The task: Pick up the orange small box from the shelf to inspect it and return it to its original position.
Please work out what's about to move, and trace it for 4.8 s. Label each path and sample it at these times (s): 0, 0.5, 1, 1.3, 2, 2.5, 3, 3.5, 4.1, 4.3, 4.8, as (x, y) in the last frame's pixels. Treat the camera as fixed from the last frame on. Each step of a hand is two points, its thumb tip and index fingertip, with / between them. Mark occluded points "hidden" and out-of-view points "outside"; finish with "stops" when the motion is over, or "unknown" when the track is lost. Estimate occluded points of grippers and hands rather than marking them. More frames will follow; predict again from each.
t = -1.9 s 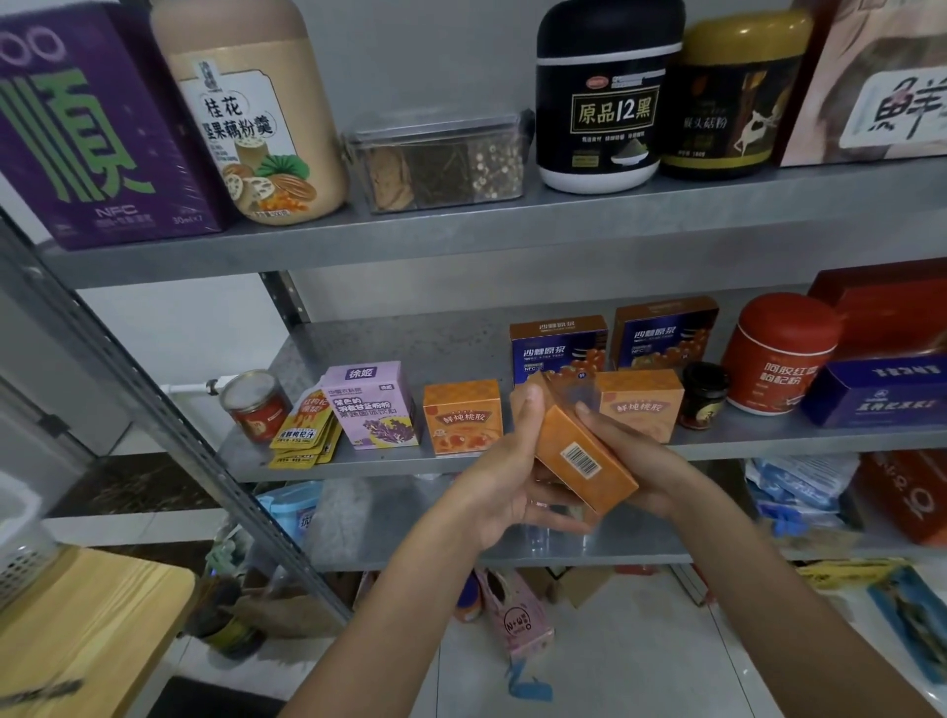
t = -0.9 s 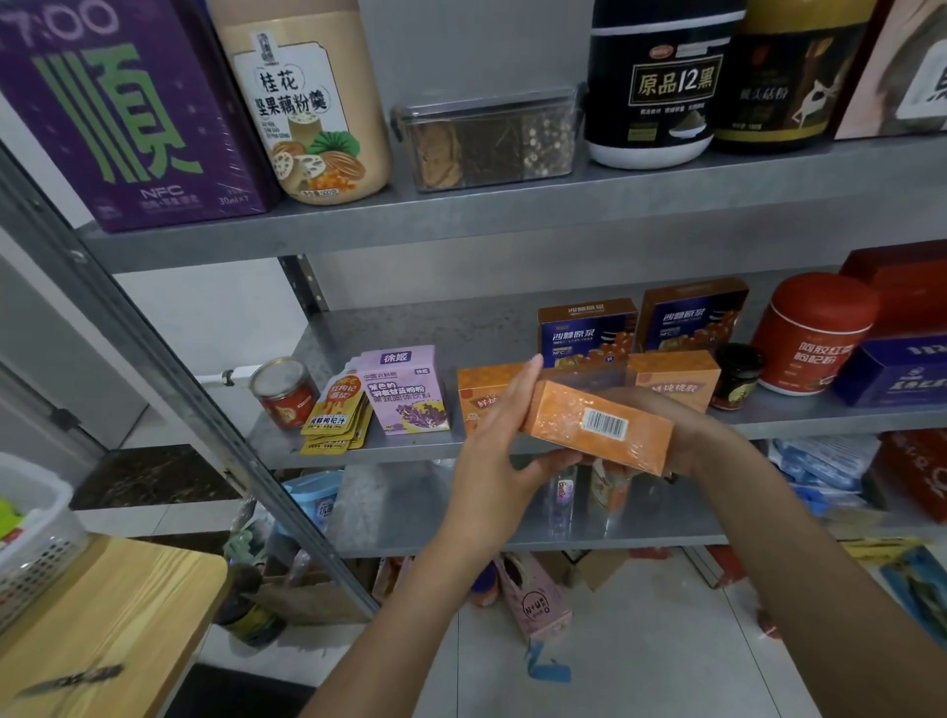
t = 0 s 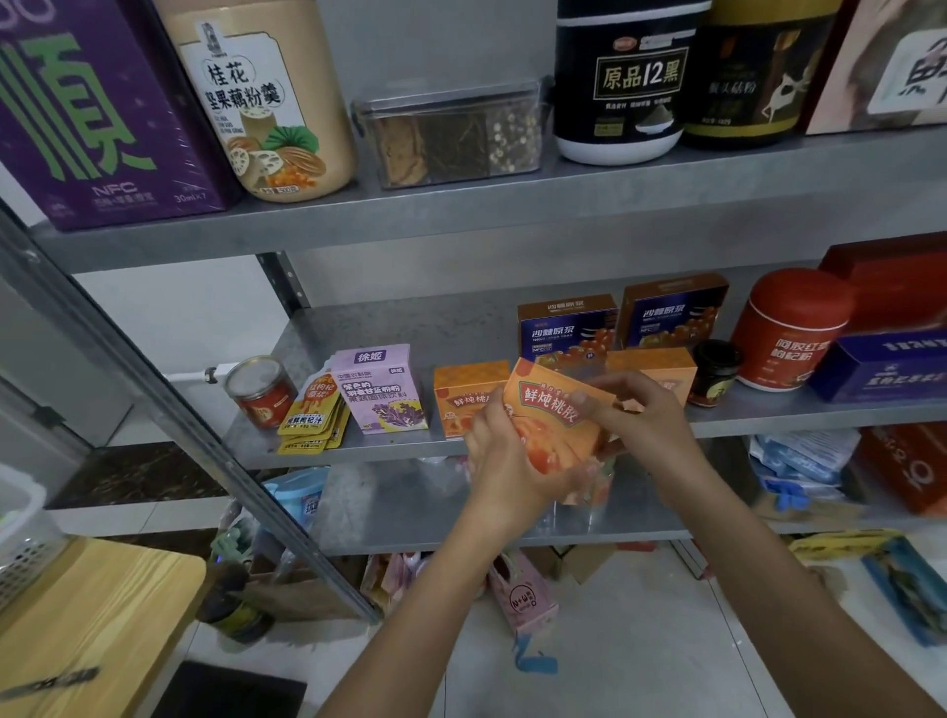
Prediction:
small orange box: (552, 417) (646, 458) (604, 417) (597, 392) (570, 372) (557, 373) (553, 373) (550, 354) stops
small orange box: (654, 373) (654, 373) (654, 373) (654, 373) (654, 373) (654, 373) (654, 373) (652, 400) (635, 403) (635, 405) (645, 393)
left hand: (596, 467)/(503, 379) (644, 466)/(600, 414) (584, 434)/(570, 390) (578, 409)/(578, 363) (559, 376)/(562, 341) (525, 415)/(528, 365) (543, 381)/(544, 344) (618, 358)/(607, 325) (603, 340)/(611, 372) (602, 346)/(610, 364) (666, 390)/(615, 337)
right hand: (572, 388)/(583, 379) (680, 436)/(621, 383) (613, 438)/(632, 366) (612, 412)/(621, 359) (622, 417)/(631, 341) (648, 395)/(633, 345) (649, 390)/(630, 342) (669, 403)/(641, 346) (649, 409)/(633, 408) (640, 403)/(632, 408) (684, 384)/(658, 391)

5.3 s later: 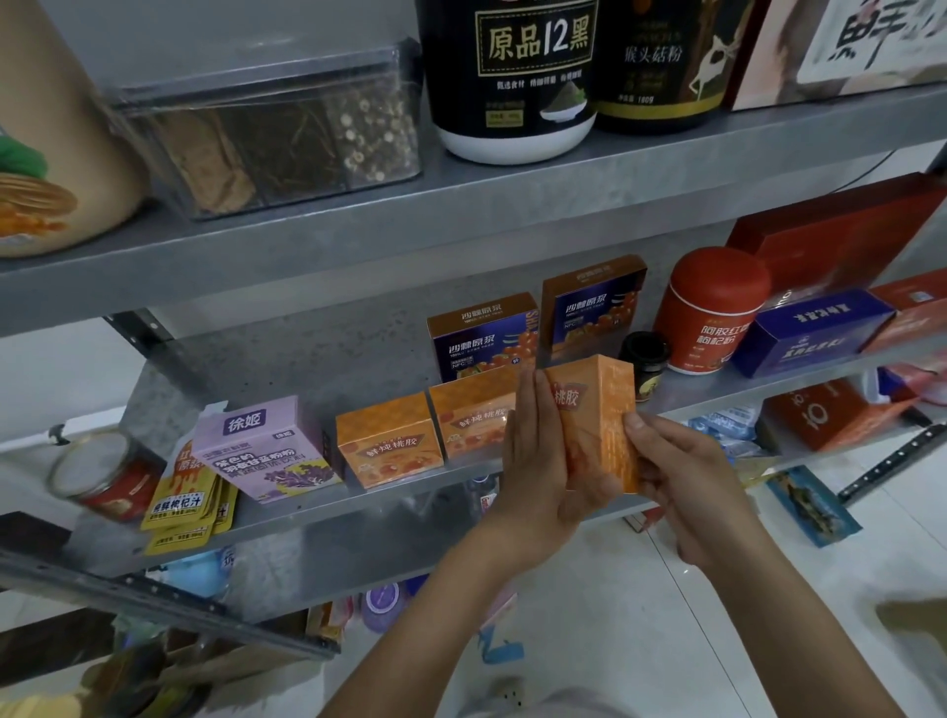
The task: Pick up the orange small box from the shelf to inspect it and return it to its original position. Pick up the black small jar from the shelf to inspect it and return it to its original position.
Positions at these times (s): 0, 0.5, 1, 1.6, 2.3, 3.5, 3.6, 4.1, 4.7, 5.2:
small orange box: (590, 425) (580, 411) (595, 429) (590, 443) (557, 419) (590, 415) (584, 397) (549, 388) (565, 381) (565, 381)
left hand: (632, 474)/(541, 365) (595, 452)/(581, 404) (551, 403)/(549, 405) (539, 393)/(543, 390) (595, 433)/(570, 389) (530, 417)/(495, 351) (521, 419)/(476, 352) (499, 445)/(482, 369) (519, 432)/(486, 362) (581, 423)/(573, 354)
right hand: (625, 417)/(604, 421) (612, 417)/(600, 416) (622, 422)/(608, 422) (615, 414)/(605, 441) (608, 423)/(588, 411) (620, 436)/(599, 375) (612, 415)/(586, 360) (571, 400)/(543, 352) (597, 398)/(585, 317) (652, 420)/(630, 355)

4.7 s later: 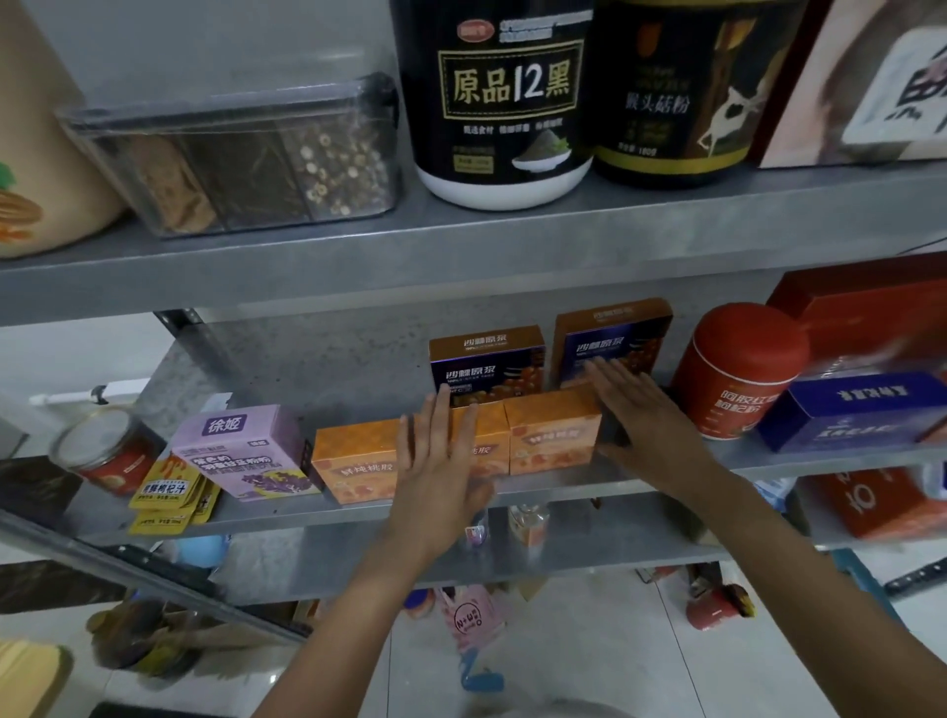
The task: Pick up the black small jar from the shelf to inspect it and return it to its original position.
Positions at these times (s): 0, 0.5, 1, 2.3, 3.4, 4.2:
small black jar: (645, 417) (645, 417) (661, 434) (674, 444) (677, 465) (678, 480)
left hand: (500, 474)/(475, 396) (572, 474)/(572, 399) (571, 466)/(575, 399) (604, 402)/(654, 425) (615, 406)/(660, 434) (631, 431)/(672, 460)
right hand: (592, 450)/(590, 362) (654, 481)/(639, 407) (635, 456)/(631, 401) (642, 508)/(685, 371) (647, 543)/(667, 396) (644, 545)/(658, 407)

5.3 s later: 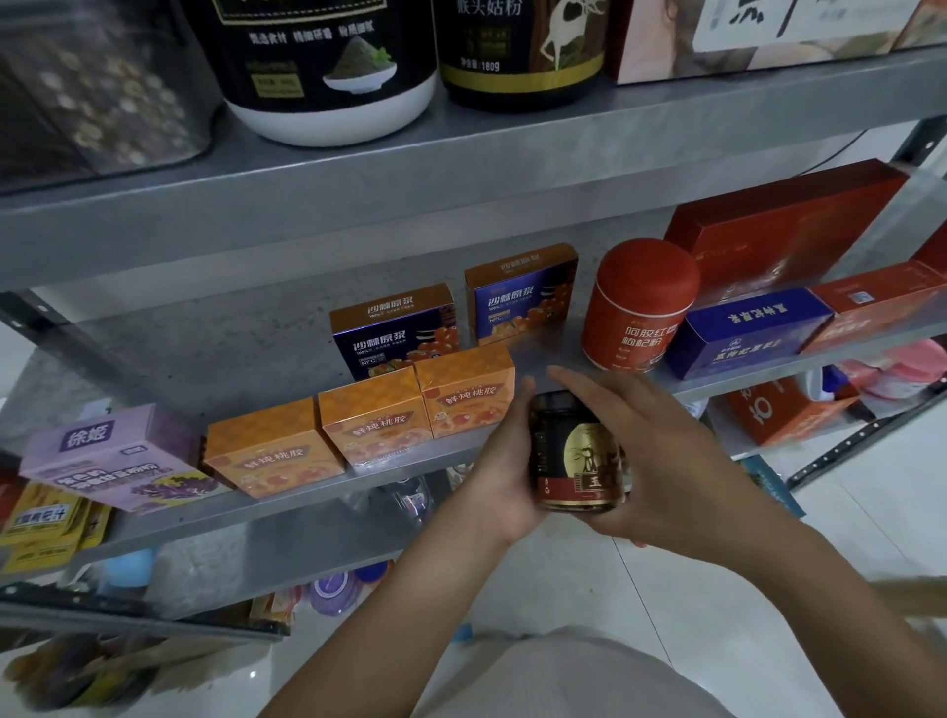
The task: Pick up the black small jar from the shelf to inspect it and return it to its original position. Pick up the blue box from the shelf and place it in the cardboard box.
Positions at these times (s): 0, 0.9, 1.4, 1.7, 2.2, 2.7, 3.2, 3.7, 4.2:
small black jar: (577, 452) (588, 461) (586, 419) (574, 414) (571, 403) (545, 366) (538, 366) (493, 370) (493, 370)
left hand: (543, 379)/(603, 410) (565, 406)/(627, 436) (590, 386)/(602, 380) (609, 418)/(568, 352) (567, 373)/(546, 341) (464, 399)/(438, 348) (460, 395)/(437, 341) (344, 381)/(319, 373) (343, 388)/(315, 358)
right hand: (567, 514)/(551, 367) (585, 512)/(574, 373) (618, 477)/(590, 348) (567, 465)/(586, 385) (556, 439)/(567, 376) (533, 399)/(557, 355) (530, 394)/(554, 343) (425, 305)/(415, 235) (427, 332)/(409, 300)

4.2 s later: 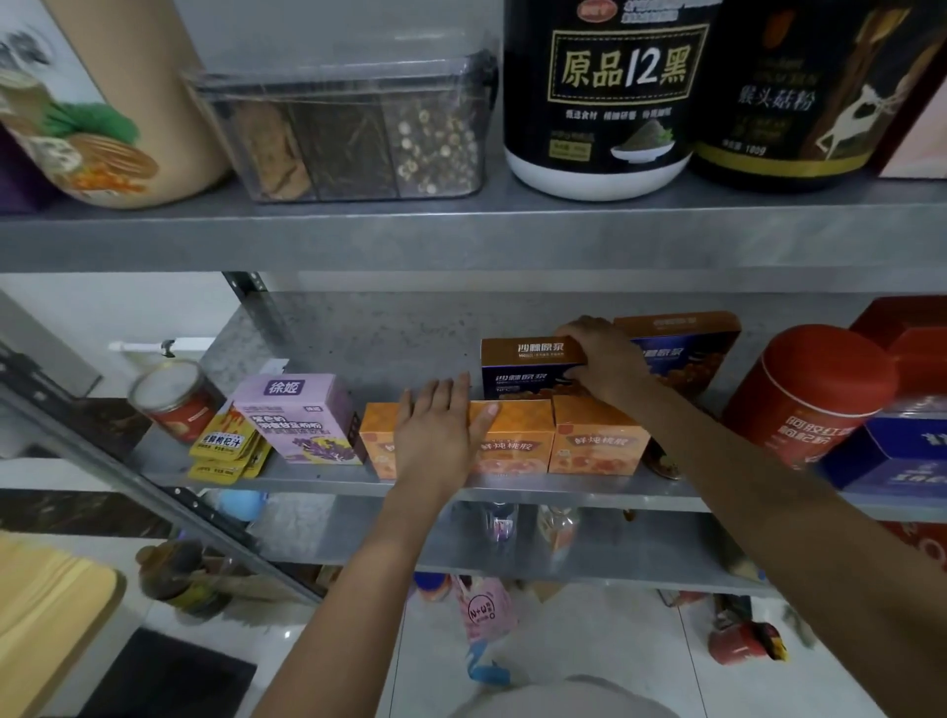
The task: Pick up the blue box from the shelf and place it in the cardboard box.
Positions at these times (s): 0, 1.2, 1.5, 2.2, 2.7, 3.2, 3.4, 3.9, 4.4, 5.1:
blue and orange juice box: (533, 367) (599, 377) (613, 420) (580, 491) (584, 512) (597, 515) (605, 523) (628, 562) (645, 567) (681, 567)
left hand: (489, 403)/(461, 369) (524, 403)/(521, 351) (548, 432)/(526, 400) (511, 473)/(513, 479) (513, 496)/(516, 510) (536, 501)/(517, 476) (576, 542)/(557, 488) (633, 530)/(620, 525) (602, 511)/(614, 521) (621, 567)/(621, 528)
right hand: (566, 369)/(556, 335) (637, 402)/(663, 333) (671, 412)/(666, 375) (622, 493)/(612, 467) (638, 519)/(620, 499) (625, 516)/(646, 499) (617, 522)/(658, 494) (646, 507)/(631, 494) (694, 559)/(651, 528) (746, 601)/(708, 559)

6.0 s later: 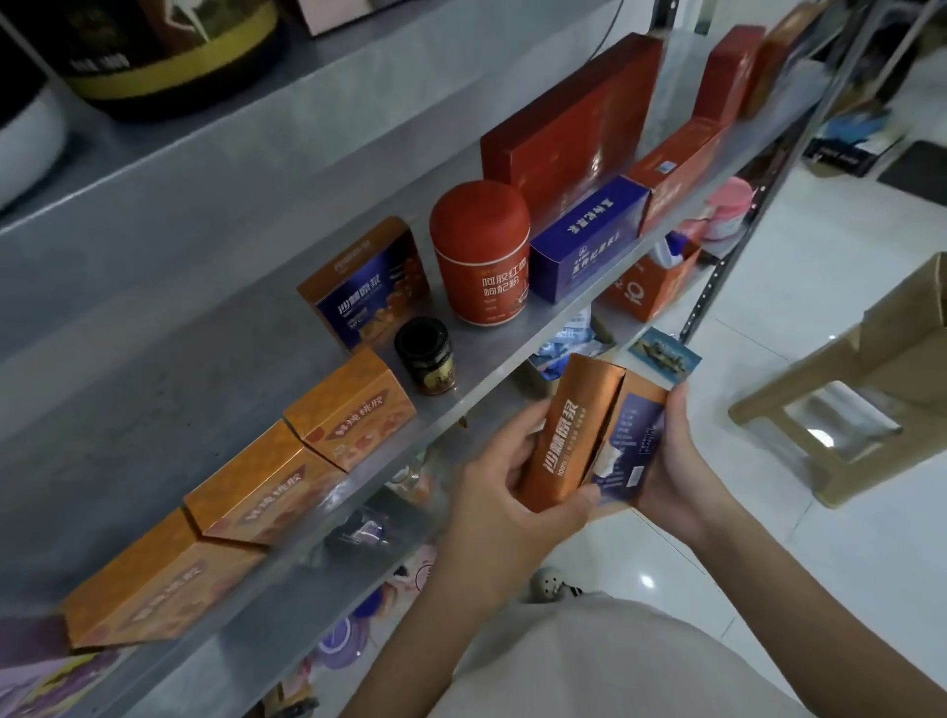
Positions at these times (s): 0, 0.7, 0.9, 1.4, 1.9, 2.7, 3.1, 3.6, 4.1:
blue and orange juice box: (596, 440) (587, 405) (587, 405) (619, 406) (849, 352) outside outside outside outside
left hand: (589, 493)/(565, 409) (588, 439)/(554, 357) (593, 439)/(554, 354) (570, 382)/(570, 362) (830, 383)/(806, 336) outside outside outside outside
right hand: (674, 378)/(590, 390) (652, 360)/(581, 378) (651, 362)/(581, 382) (661, 402)/(627, 396) (885, 368)/(859, 351) outside outside outside outside

